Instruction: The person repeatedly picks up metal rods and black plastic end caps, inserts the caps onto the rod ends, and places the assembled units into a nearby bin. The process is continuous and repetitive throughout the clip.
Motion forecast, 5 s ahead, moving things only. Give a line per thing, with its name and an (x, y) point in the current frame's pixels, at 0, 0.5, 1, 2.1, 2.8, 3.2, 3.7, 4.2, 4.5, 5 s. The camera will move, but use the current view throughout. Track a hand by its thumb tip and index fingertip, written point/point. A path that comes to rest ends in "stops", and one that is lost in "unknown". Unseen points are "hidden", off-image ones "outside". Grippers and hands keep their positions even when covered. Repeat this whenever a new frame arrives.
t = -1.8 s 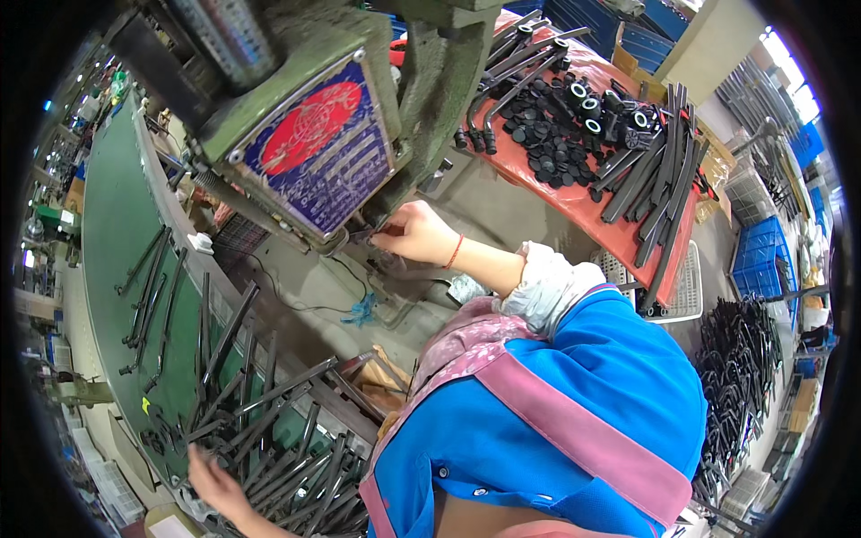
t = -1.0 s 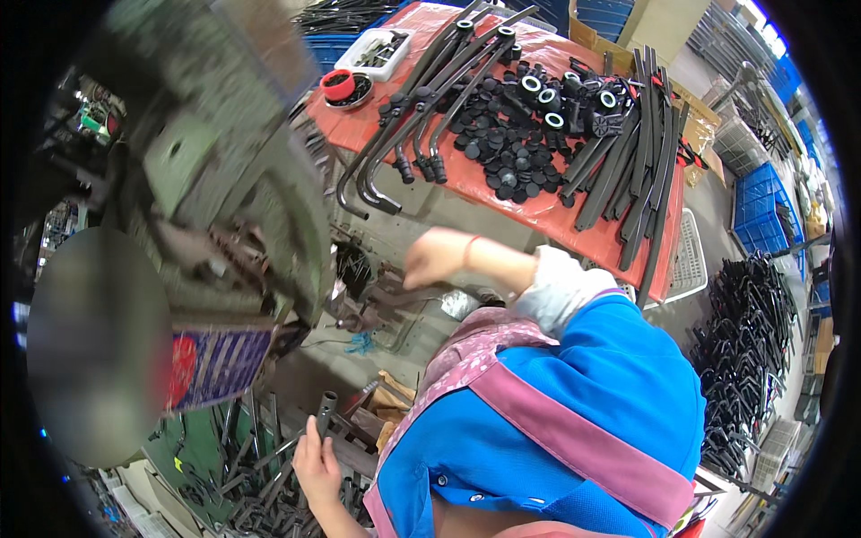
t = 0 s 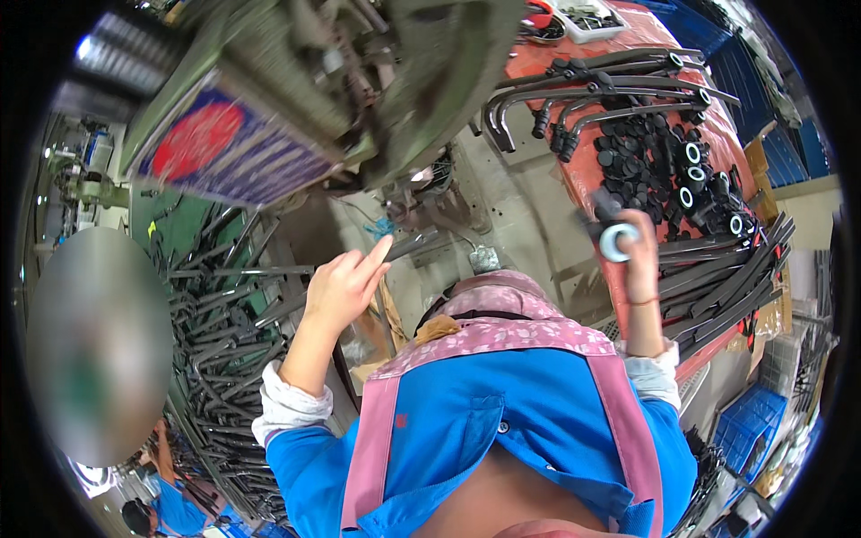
bent black metal tube with pivot bracket: (327, 270) (311, 290) (309, 276) (293, 259) (290, 254) (301, 296) (321, 332) (321, 327) (322, 325) (317, 315)
black plastic hinge joint with white ring: (613, 235) (453, 260) (410, 232) (447, 185) (429, 187) (424, 248) (433, 259) (437, 253) (438, 261) (432, 251)
left hand: (386, 269)/(389, 237) (358, 290)/(356, 259) (351, 271)/(350, 244) (324, 250)/(318, 234) (316, 247)/(309, 229) (333, 298)/(320, 281) (360, 321)/(346, 306) (359, 316)/(347, 302) (359, 318)/(348, 303) (349, 310)/(337, 292)
right hand: (620, 241)/(618, 216) (469, 259)/(450, 233) (405, 232)/(401, 216) (461, 184)/(449, 171) (443, 166)/(440, 164) (445, 133)/(441, 128) (385, 121)/(389, 117) (392, 114)/(386, 110) (390, 116)/(388, 112) (420, 181)/(415, 176)

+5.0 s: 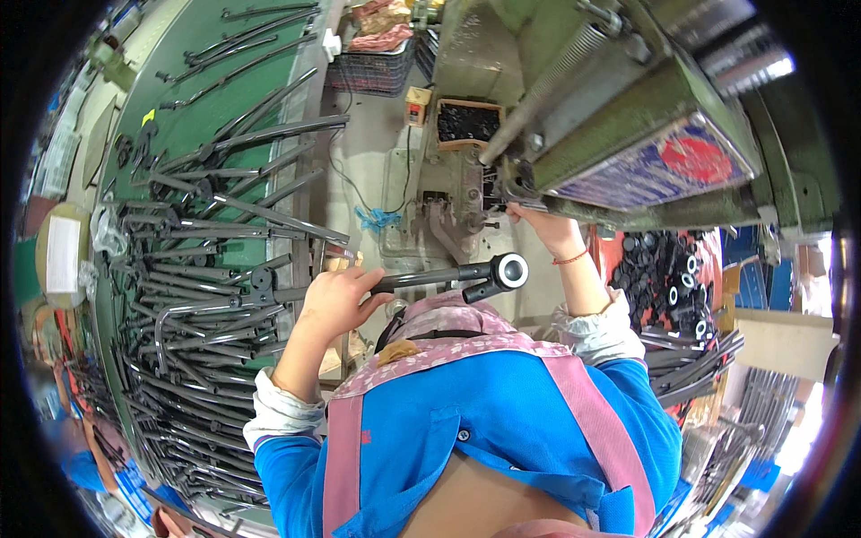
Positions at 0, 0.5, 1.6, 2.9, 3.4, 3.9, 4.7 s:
bent black metal tube with pivot bracket: (334, 291) (335, 287) (347, 288) (351, 285) (330, 316) (329, 311) (344, 305)
black plastic hinge joint with white ring: (502, 273) (504, 288) (512, 292) (517, 296) (495, 289) (495, 295) (497, 302)
left hand: (387, 300)/(378, 277) (389, 301)/(383, 277) (399, 304)/(393, 279) (409, 303)/(400, 284) (392, 321)/(380, 303) (392, 321)/(379, 301) (395, 317)/(385, 294)
right hand: (512, 204)/(507, 197) (500, 207)/(495, 197) (496, 214)/(500, 192) (581, 188)/(586, 188) (462, 128)/(469, 126) (477, 128)/(481, 128) (519, 198)/(512, 192)

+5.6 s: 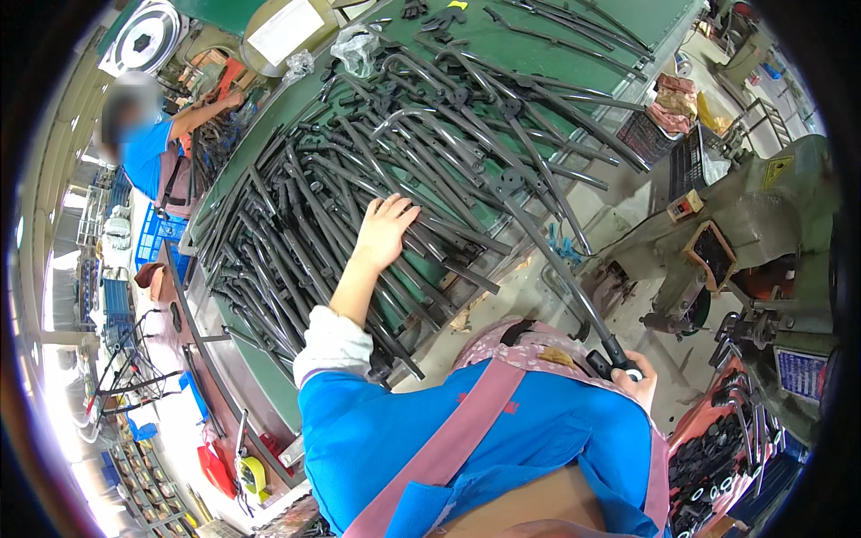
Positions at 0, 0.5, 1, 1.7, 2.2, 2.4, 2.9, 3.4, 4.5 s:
bent black metal tube with pivot bracket: (535, 235) (565, 206) (616, 185) (610, 215) (618, 231) (632, 232) (653, 211) (640, 227) (609, 219)
black plastic hinge joint with white ring: (620, 369) (627, 358) (647, 356) (670, 351) (676, 356) (686, 360) (706, 335) (703, 331) (700, 312)
black metal tube with angled end: (410, 233) (481, 194) (546, 238) (572, 248) (591, 263) (612, 261) (638, 239) (631, 247) (607, 241)
left hand: (396, 230)/(418, 209) (473, 206)/(535, 207) (557, 269)/(593, 260) (574, 277)/(606, 272) (598, 286)/(634, 292) (610, 251)/(650, 236) (639, 232)/(672, 225) (625, 244)/(658, 235) (570, 213)/(595, 191)
right hand: (613, 374)/(620, 357) (620, 359)/(627, 341) (646, 352)/(649, 333) (662, 346)/(665, 329) (669, 357)/(675, 338) (681, 362)/(687, 343) (725, 325)/(731, 315) (725, 316)/(730, 306) (704, 297)/(701, 293)

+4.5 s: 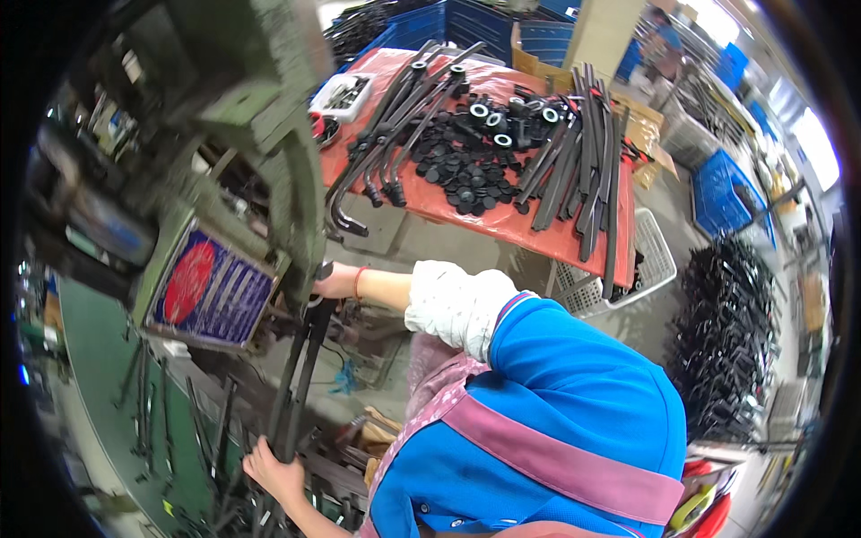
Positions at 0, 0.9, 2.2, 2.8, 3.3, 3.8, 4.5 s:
bent black metal tube with pivot bracket: (276, 428) (343, 443) (355, 435) (351, 444) (367, 417) (421, 344) (447, 330)
black plastic hinge joint with white ring: (320, 285) (420, 309) (418, 293) (433, 317) (466, 284) (521, 215) (526, 224)
black metal tube with angled end: (293, 424) (370, 449) (385, 431) (384, 443) (394, 426) (444, 355) (475, 317)
left hand: (289, 451)/(262, 437) (364, 451)/(340, 432) (377, 436)/(355, 415) (378, 448)/(355, 426) (392, 432)/(368, 407) (397, 390)/(369, 353) (418, 368)/(402, 335)
right hand: (303, 292)/(303, 291) (324, 236)/(317, 243) (327, 302)/(329, 295) (326, 307)/(331, 301) (389, 366)/(383, 345) (479, 318)/(458, 298) (586, 173)/(584, 170)

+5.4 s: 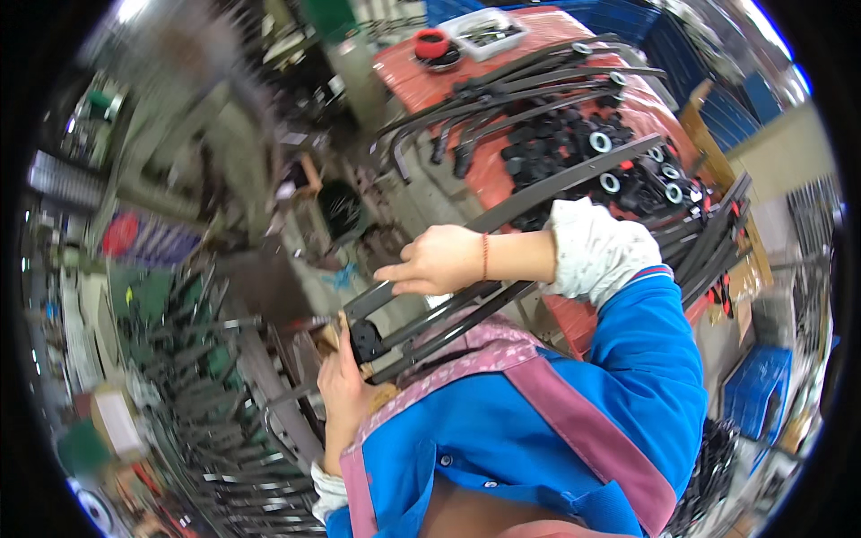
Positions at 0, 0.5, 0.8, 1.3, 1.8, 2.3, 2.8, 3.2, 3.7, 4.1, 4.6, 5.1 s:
bent black metal tube with pivot bracket: (383, 344) (309, 358) (292, 348) (297, 305) (296, 277) (307, 266) (319, 266) (317, 264) (314, 264) (311, 265) (335, 312) (397, 306)
black plastic hinge joint with white ring: hidden hidden hidden hidden hidden hidden hidden hidden (478, 223) (493, 218) (550, 239) (558, 243)
black metal tube with angled end: (410, 358) (332, 371) (307, 363) (315, 328) (323, 307) (336, 293) (345, 294) (333, 300) (328, 291) (337, 286) (366, 342) (426, 326)
flat curved black bar: (509, 210) (370, 271) (350, 282) (366, 236) (377, 200) (391, 190) (409, 194) (400, 209) (409, 212) (423, 206) (489, 225) (532, 236)
left hand: (384, 371)/(343, 328) (325, 382)/(278, 339) (276, 340)/(271, 325) (272, 289)/(275, 288) (274, 257)/(274, 264) (284, 247)/(285, 254) (299, 249)/(298, 249) (307, 282)/(283, 249) (292, 299)/(279, 257) (293, 303)/(279, 259) (316, 347)/(303, 300) (386, 305)/(374, 280)
right hand: (402, 293)/(383, 278) (328, 329)/(314, 313) (314, 324)/(302, 308) (320, 282)/(307, 265) (328, 246)/(322, 232) (340, 236)/(329, 220) (339, 240)/(330, 222) (375, 258)/(343, 226) (374, 255)/(332, 220) (375, 253)/(330, 223) (396, 298)/(347, 273) (493, 188)/(497, 184)

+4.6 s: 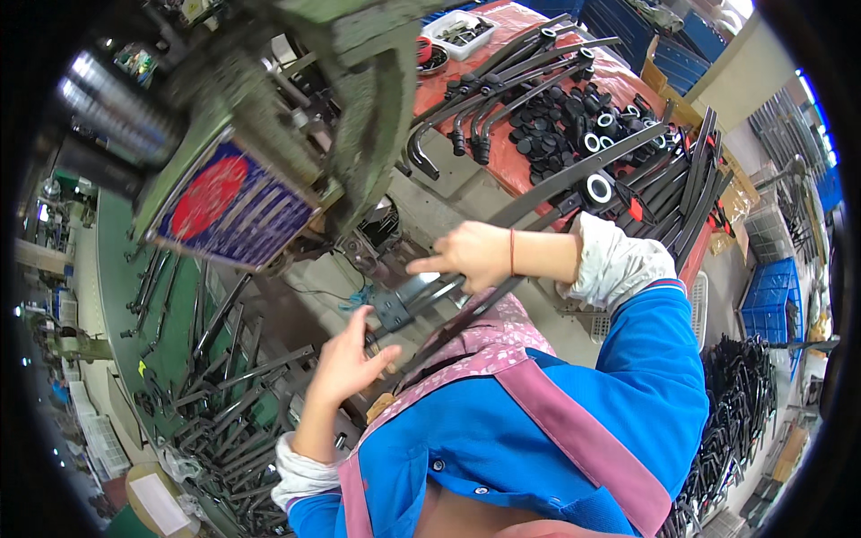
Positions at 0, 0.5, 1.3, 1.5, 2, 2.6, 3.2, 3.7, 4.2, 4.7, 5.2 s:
bent black metal tube with pivot bracket: (408, 312) (456, 301) (471, 284) (474, 279) (472, 280) (473, 281) (466, 282) (486, 191) (488, 94) (484, 88) hidden
black plastic hinge joint with white ring: (595, 191) (597, 192) (601, 194) (602, 195) (588, 206) (588, 205) (602, 192) (628, 85) (575, 35) (565, 30) hidden
black metal tube with angled end: (448, 334) (489, 313) (502, 298) (499, 298) (492, 301) (492, 302) (492, 297) (514, 201) (500, 96) (496, 94) hidden
flat curved black bar: (542, 191) (568, 194) (566, 193) (553, 201) (540, 210) (541, 208) (560, 193) (586, 87) (537, 48) (529, 44) hidden
round black plastic cap: hidden hidden (527, 149) (486, 235) (458, 271) (459, 273) (447, 276) (468, 187) (479, 93) (474, 87) hidden
left hand: (395, 354)/(367, 310) (454, 294)/(431, 275) (465, 284)/(443, 265) (465, 282)/(445, 263) (463, 290)/(440, 265) (466, 292)/(442, 267) (450, 276)/(435, 268) (442, 258)/(420, 229) (455, 203)/(423, 175) (455, 200)/(429, 181) (420, 334)/(407, 321)
right hand: (467, 282)/(412, 269) (511, 170)/(513, 166) (528, 149)/(526, 143) (492, 230)/(489, 222) (465, 269)/(466, 260) (463, 265)/(466, 257) (533, 277)/(494, 228) (559, 154)/(524, 123) (535, 71)/(518, 61) (516, 78)/(505, 69) (349, 179)/(350, 172)

